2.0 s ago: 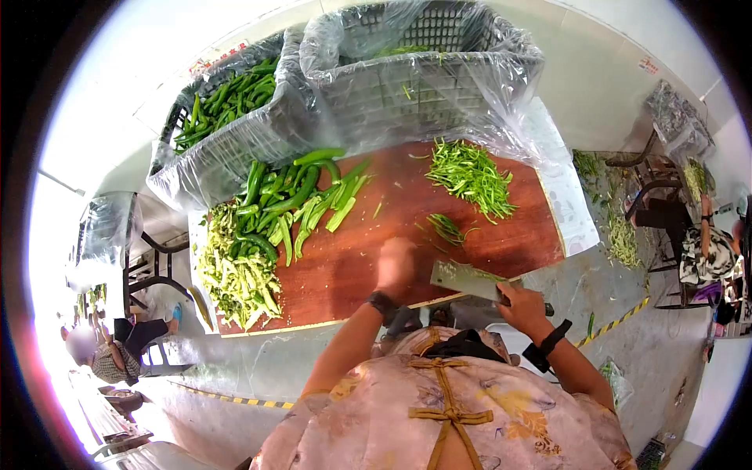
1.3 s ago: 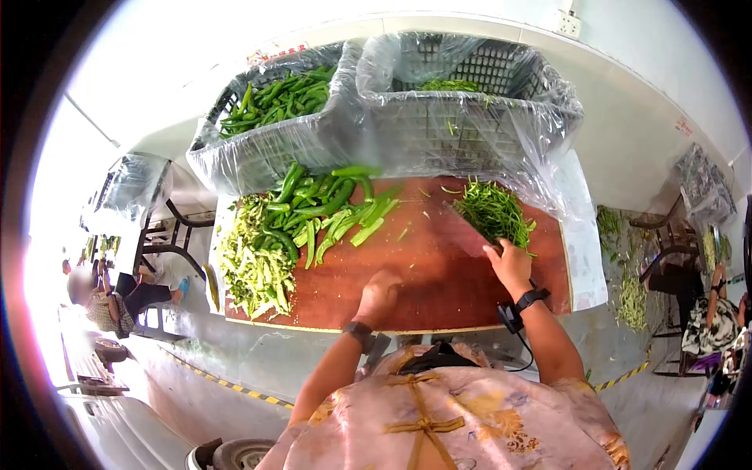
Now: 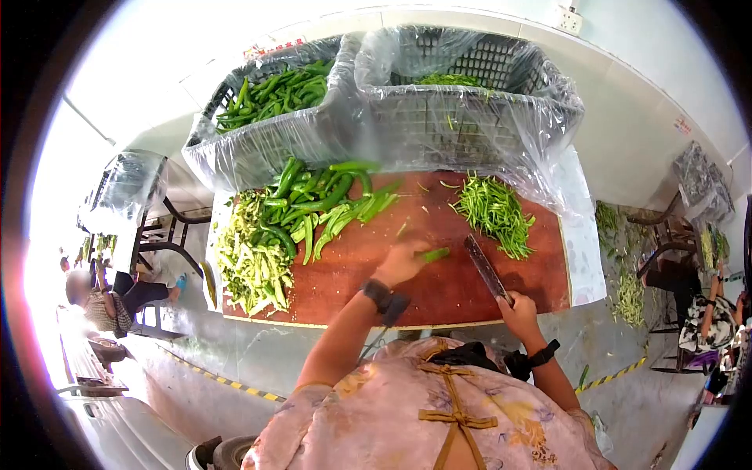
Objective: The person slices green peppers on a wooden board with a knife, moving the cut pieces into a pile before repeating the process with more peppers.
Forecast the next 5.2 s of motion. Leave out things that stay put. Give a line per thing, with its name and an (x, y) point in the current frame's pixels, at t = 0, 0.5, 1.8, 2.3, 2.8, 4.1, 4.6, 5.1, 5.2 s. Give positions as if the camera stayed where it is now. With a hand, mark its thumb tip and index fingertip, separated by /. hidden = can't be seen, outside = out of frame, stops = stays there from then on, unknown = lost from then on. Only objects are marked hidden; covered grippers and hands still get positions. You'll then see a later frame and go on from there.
steel cleaver: (485, 268) (483, 269) (462, 271) (459, 269) (456, 250) (453, 266) (455, 268) (450, 255) (448, 258)
green pepper piece: (430, 255) (441, 260) (445, 266) (444, 265) (447, 262) (443, 263) (441, 261) stops
left hand: (423, 254)/(431, 246) (440, 280)/(443, 261) (453, 283)/(457, 274) (453, 283)/(459, 273) (453, 283)/(461, 270) (448, 284)/(456, 273) (448, 282)/(454, 272) stops
right hand: (498, 297)/(503, 299) (494, 298)/(501, 299) (486, 293)/(489, 286) (482, 291)/(485, 287) (476, 275)/(482, 273) (474, 292)/(481, 293) (476, 293)/(483, 294) (470, 278)/(477, 280) (469, 281)/(476, 283)

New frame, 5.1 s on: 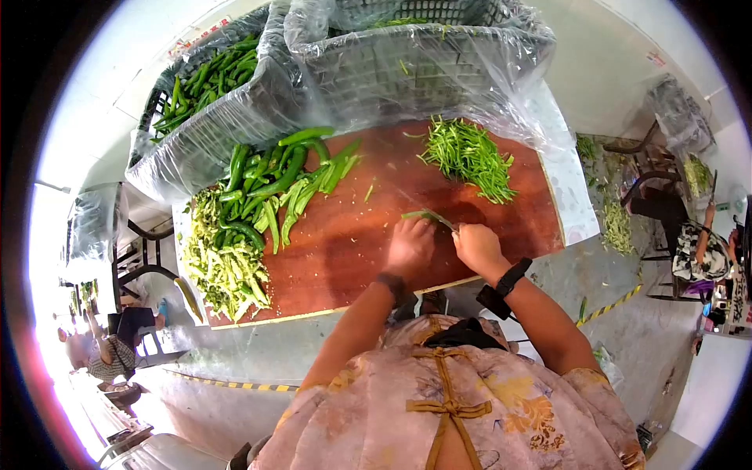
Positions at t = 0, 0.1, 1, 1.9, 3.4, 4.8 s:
steel cleaver: (428, 211) (425, 215) (413, 206) (421, 194) (406, 202) (429, 229)
right hand: (454, 233)/(462, 234) (454, 237)/(461, 237) (444, 229)/(450, 228) (444, 222)/(452, 223) (438, 226)/(445, 227) (460, 255)/(466, 253)

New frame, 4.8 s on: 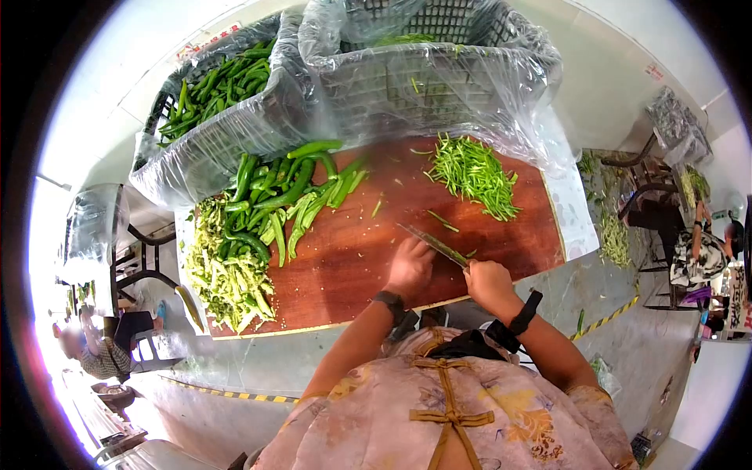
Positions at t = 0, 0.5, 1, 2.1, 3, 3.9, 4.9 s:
steel cleaver: (436, 246) (422, 216) (421, 234) (411, 219) (485, 238) (479, 222) (435, 245)
left hand: (427, 261)/(435, 247) (427, 258)/(434, 245) (426, 259)/(433, 247) (426, 258)/(434, 245) (493, 223)/(504, 211) (431, 257)/(437, 244) (425, 257)/(436, 247)
right hand: (466, 271)/(472, 269) (444, 241)/(452, 243) (449, 262)/(457, 264) (443, 241)/(449, 232) (507, 248)/(511, 244) (498, 252)/(505, 249) (464, 271)/(472, 269)

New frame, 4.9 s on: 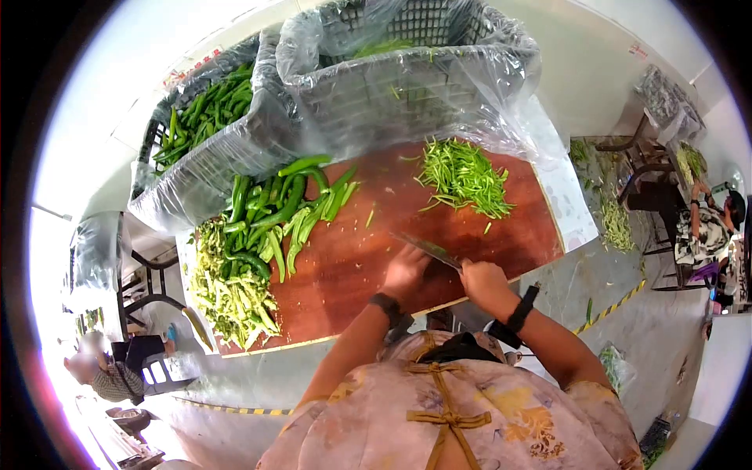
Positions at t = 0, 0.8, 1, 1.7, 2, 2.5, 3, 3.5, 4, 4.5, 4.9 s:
steel cleaver: (430, 249) (428, 249) (410, 232) (432, 250) (407, 224) (427, 249) (417, 214) (431, 250) (445, 237) (429, 251) (415, 240)
right hand: (461, 273)/(469, 270) (459, 270)/(466, 269) (442, 253)/(450, 253) (463, 273)/(469, 270) (436, 245)/(443, 244) (458, 272)/(466, 271) (439, 237)/(449, 238) (461, 276)/(468, 274) (470, 261)/(480, 261) (459, 278)/(467, 276) (444, 264)/(453, 266)

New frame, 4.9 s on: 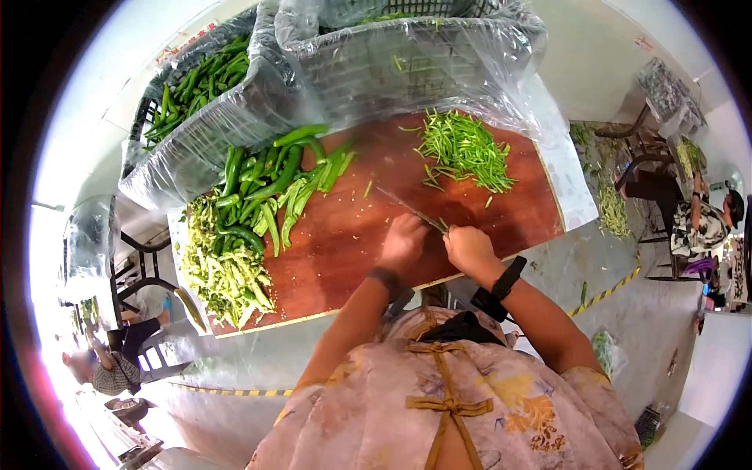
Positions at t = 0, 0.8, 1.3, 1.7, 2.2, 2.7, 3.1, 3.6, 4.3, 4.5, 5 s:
steel cleaver: (415, 211) (430, 225) (404, 202) (428, 224) (418, 218) (418, 214) (416, 217) (418, 215) (419, 194) (419, 219) (401, 199)
right hand: (445, 237)/(454, 239) (460, 252)/(469, 252) (433, 225)/(442, 227) (457, 248)/(466, 248) (450, 246)/(460, 246) (448, 238)/(457, 240) (446, 242)/(456, 243) (446, 240)/(454, 241) (439, 226)/(450, 231) (446, 244)/(456, 246) (428, 227)/(436, 229)

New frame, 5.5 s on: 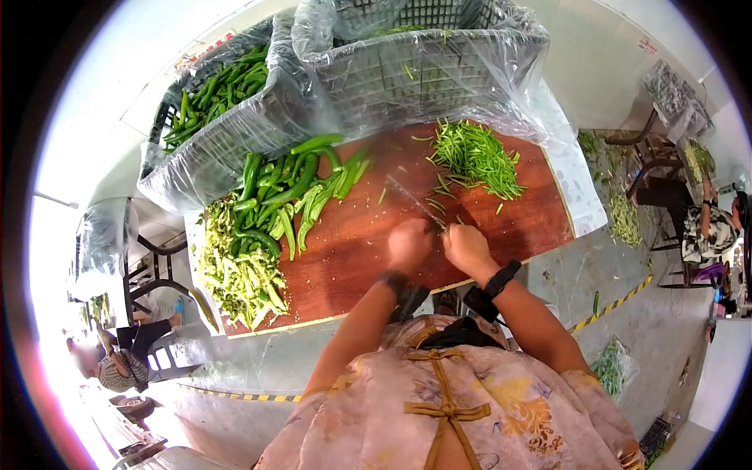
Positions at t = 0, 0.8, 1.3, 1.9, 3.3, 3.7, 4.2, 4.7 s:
steel cleaver: (418, 204) (420, 204) (431, 218) (433, 207) (459, 227) (474, 218) (478, 226) (478, 228)
green pepper piece: hidden hidden hidden hidden (345, 177) (424, 216) (429, 217) (436, 235)
left hand: (428, 227)/(426, 225) (430, 227)/(426, 227) (426, 228)/(423, 230) (422, 226)/(422, 223) (357, 182)/(351, 170) (407, 234)/(411, 228) (423, 231)/(420, 210) (421, 248)/(437, 233)
right hand: (445, 233)/(452, 235) (445, 233)/(454, 236) (454, 248)/(463, 250) (458, 237)/(467, 237) (482, 253)/(489, 238) (492, 249)/(497, 239) (497, 256)/(502, 247) (498, 256)/(503, 245)

